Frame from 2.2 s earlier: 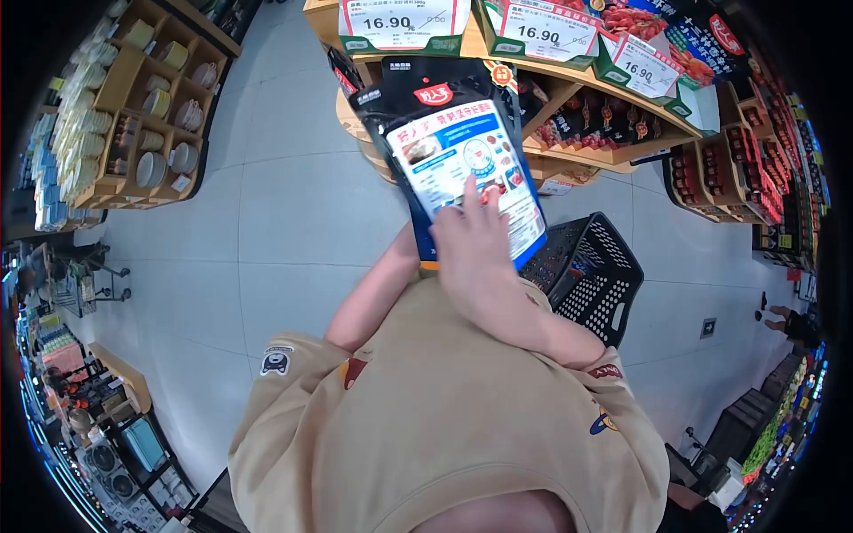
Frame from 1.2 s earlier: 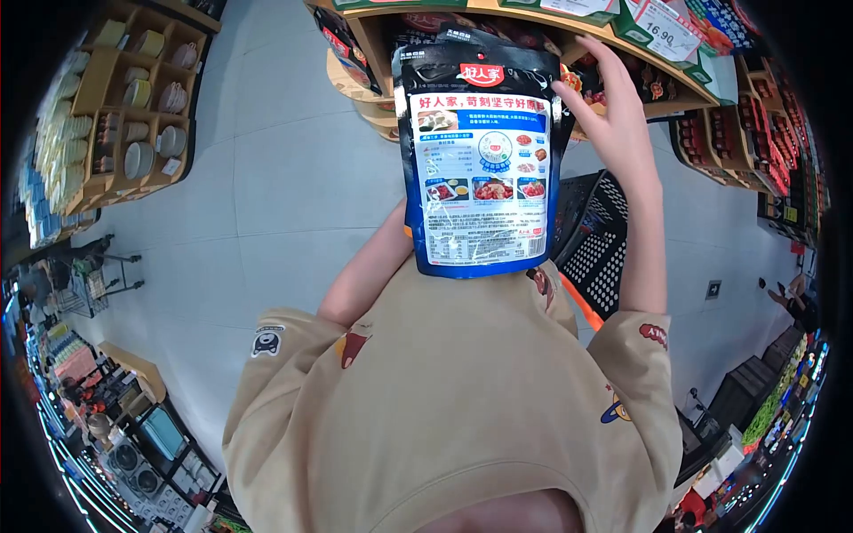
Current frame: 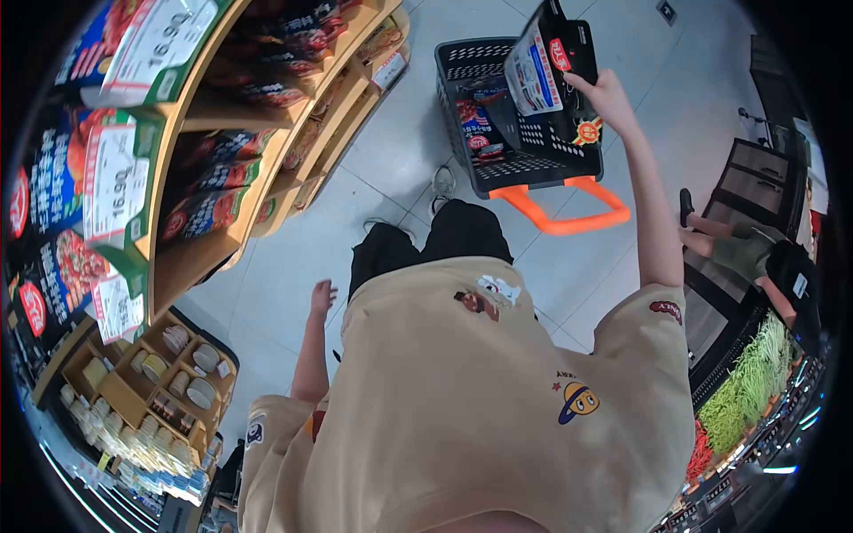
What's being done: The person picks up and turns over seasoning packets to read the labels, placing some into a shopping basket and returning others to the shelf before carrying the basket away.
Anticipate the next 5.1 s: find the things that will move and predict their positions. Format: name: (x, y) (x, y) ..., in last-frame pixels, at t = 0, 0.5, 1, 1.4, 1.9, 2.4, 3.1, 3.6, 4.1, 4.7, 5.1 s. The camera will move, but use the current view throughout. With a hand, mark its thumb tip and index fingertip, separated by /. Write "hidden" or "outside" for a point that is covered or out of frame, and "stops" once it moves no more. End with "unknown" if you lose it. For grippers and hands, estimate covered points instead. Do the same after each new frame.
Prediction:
black shopping basket with orange handle: (513, 123) (513, 123) (513, 123) (513, 123) (495, 138) (494, 193) (479, 222) (410, 273) (332, 335) (283, 369) (272, 356)
black and blue garlic crayfish seasoning packet: (536, 67) (514, 110) (498, 125) (312, 277) stops
left hand: (328, 280)/(330, 280) (350, 356)/(353, 357) (351, 337)/(355, 338) (351, 318)/(355, 316) (353, 338)/(353, 332) (375, 349)/(374, 343) (429, 352)/(428, 347) (418, 364)/(418, 359) (364, 372)/(361, 365) (291, 376)/(296, 372) (303, 392)/(311, 392)
right hand: (563, 78)/(574, 88) (532, 114)/(541, 118) (508, 149)/(504, 153) (510, 170)/(517, 172) (521, 226)/(545, 218) (505, 278)/(524, 270) (591, 284)/(601, 275) (520, 287)/(528, 278) (402, 357)/(403, 352) (353, 404)/(346, 408) (311, 270)/(307, 269)

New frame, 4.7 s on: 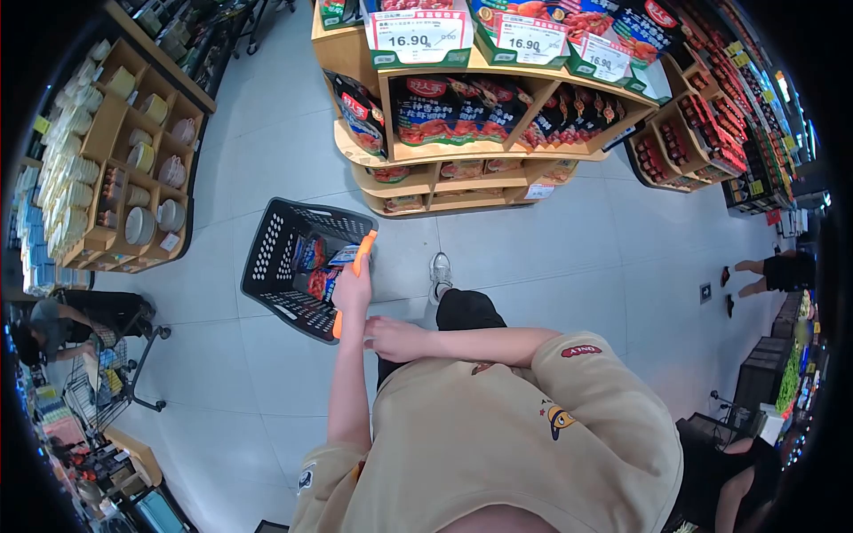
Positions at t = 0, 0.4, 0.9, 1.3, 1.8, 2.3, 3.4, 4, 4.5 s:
black shopping basket with orange handle: (309, 266) (304, 254) (300, 245) (305, 250) stops
black and blue garlic crayfish seasoning packet: (345, 256) (345, 256) (345, 256) (345, 256) (345, 256) (342, 260) (304, 180) (362, 191) (359, 153)
black and blue garlic crayfish seasoning packet: hidden hidden hidden hidden hidden hidden (290, 184) (299, 156) (282, 206)
left hand: (367, 260)/(357, 269) (331, 293)/(328, 304) (296, 312)/(295, 318) (300, 245)/(301, 254) (328, 258)/(324, 270) (331, 269)/(332, 277) (296, 171)/(309, 190) (327, 130)/(346, 155) (237, 201)/(251, 203)
right hand: (380, 347)/(369, 343) (470, 220)/(465, 216) (487, 207)/(485, 211) (504, 224)/(504, 231) (513, 241)/(516, 247) (538, 247)/(541, 251) (395, 181)/(375, 151) (406, 171)/(384, 161) (376, 136)/(371, 150)

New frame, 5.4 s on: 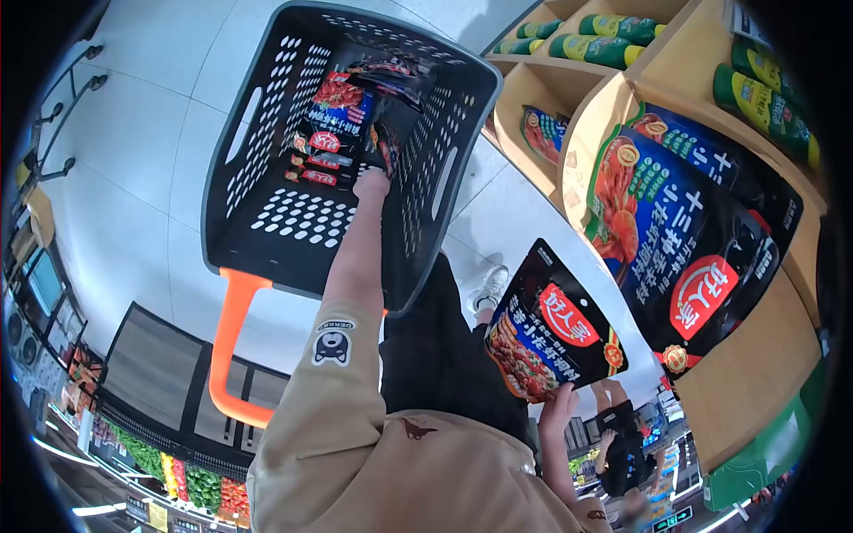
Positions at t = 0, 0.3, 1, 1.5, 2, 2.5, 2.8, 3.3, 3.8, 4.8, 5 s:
black and blue garlic crayfish seasoning packet: (549, 326) (548, 339) (602, 424) (610, 442) (614, 458) (600, 451) (606, 458) (606, 460) (608, 463) (614, 471) (622, 495)
left hand: (382, 175)/(378, 177) (389, 174)/(384, 176) (592, 450)/(587, 434) (597, 481)/(596, 469) (592, 488)/(607, 489) (601, 474)/(612, 461) (604, 478)/(617, 464) (602, 483)/(615, 470) (601, 486)/(615, 473) (603, 504)/(615, 478) outside/(609, 522)
right hand: (566, 383)/(553, 386) (570, 390)/(553, 403) (615, 440)/(610, 429) (621, 450)/(618, 440) (624, 466)/(618, 460) (585, 504)/(597, 502) (606, 481)/(631, 465) (594, 484)/(621, 463) (590, 487)/(613, 469) (598, 484)/(599, 476) (608, 496)/(609, 491)

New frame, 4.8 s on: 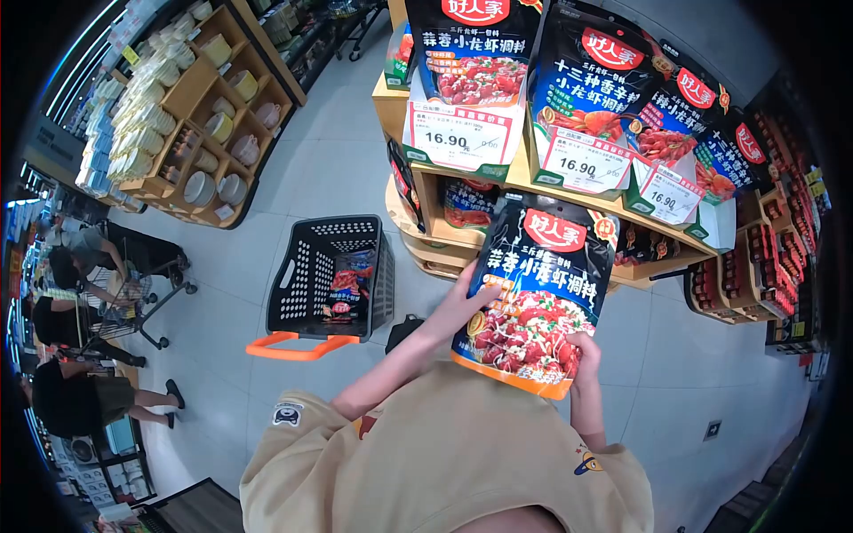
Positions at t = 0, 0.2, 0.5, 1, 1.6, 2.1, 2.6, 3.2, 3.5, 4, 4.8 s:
black and blue garlic crayfish seasoning packet: (537, 293) (529, 275) (503, 158) (481, 8) (463, 61) (472, 83) stops
black and blue garlic crayfish seasoning packet: hidden hidden hidden hidden hidden hidden (367, 298) (367, 298) (367, 296) (347, 282) (390, 255)
left hand: (499, 290)/(488, 268) (489, 280)/(499, 276) (448, 166)/(456, 163) (428, 25)/(414, 33) (413, 60)/(414, 67) (337, 96)/(342, 86) (334, 306)/(336, 310) (366, 306)/(364, 314) (367, 302)/(366, 307) (344, 285)/(342, 290) (328, 208)/(362, 197)
right hand: (568, 337)/(553, 326) (577, 323)/(558, 312) (562, 201)/(563, 190) (533, 31)/(538, 29) (518, 70)/(527, 76) (543, 94)/(554, 74) (481, 305)/(477, 300) (503, 412)/(503, 416) (496, 415)/(497, 420) (486, 385)/(483, 388) (479, 285)/(479, 245)

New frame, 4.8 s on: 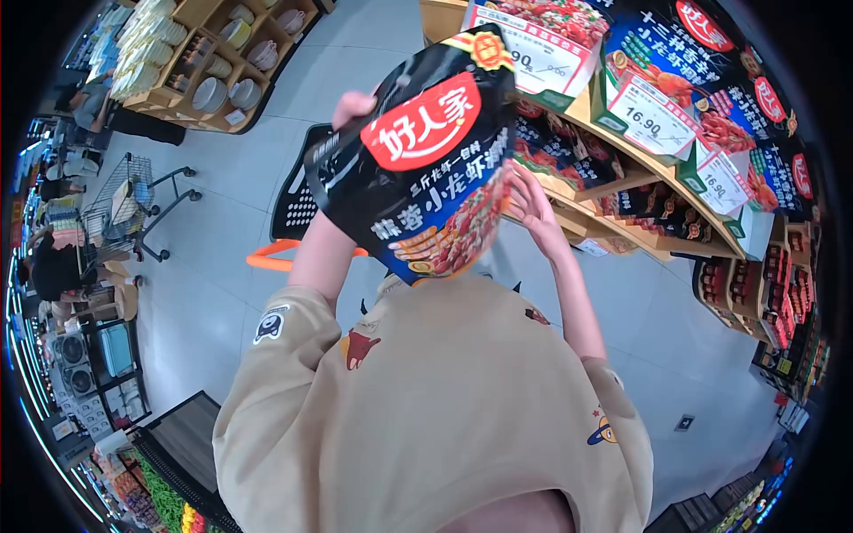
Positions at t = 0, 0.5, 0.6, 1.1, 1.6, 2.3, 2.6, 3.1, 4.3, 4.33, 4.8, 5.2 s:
black and blue garlic crayfish seasoning packet: (426, 167) (500, 201) (504, 202) (560, 195) (524, 137) (502, 141) (503, 142) (496, 137) (606, 112) (611, 102) outside outside
left hand: (364, 102)/(409, 94) (465, 103)/(506, 109) (472, 103)/(513, 110) (461, 132)/(485, 144) (493, 186)/(534, 178) unknown
right hand: (520, 217)/(524, 174) (533, 265)/(531, 224) (534, 268)/(533, 227) (562, 271)/(577, 240) (510, 271)/(539, 224) (486, 261)/(477, 249) (486, 261)/(481, 254) (482, 255)/(477, 248) (640, 196)/(630, 174) (647, 182)/(635, 163) (664, 2)/outside (616, 18)/(620, 32)

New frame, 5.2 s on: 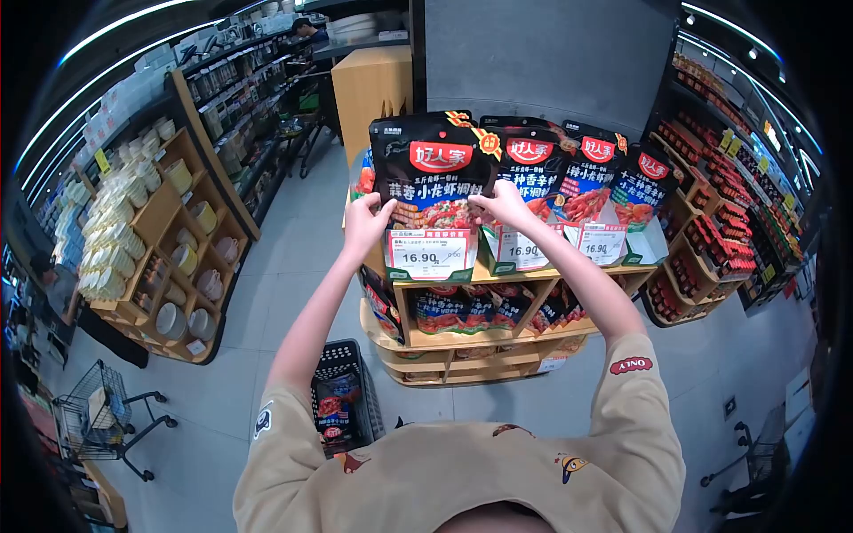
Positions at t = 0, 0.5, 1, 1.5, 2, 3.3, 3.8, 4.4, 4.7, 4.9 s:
black shopping basket with orange handle: (343, 394) (343, 394) (343, 394) (331, 402) (304, 416) (325, 430) stops
thirteen-spice crayfish seasoning packet with green bottom: hidden hidden hidden hidden hidden (357, 415) (330, 399) (405, 371) (474, 357) (480, 355)
left hand: (389, 201)/(385, 201) (362, 257)/(362, 252) (345, 419)/(338, 415) (308, 463)/(280, 467) (279, 481)/(251, 473) (367, 423)/(367, 430) (343, 405)/(348, 416) (418, 381)/(428, 396) (417, 371)/(420, 368) (428, 375)/(442, 383)
right hand: (473, 195)/(479, 203) (497, 222)/(496, 211) (532, 430)/(532, 431) (511, 408)/(510, 411) (500, 427)/(500, 429) (517, 529)/(522, 530) (499, 457)/(496, 461) (448, 389)/(447, 378) (495, 368)/(492, 371) (502, 366)/(497, 367)

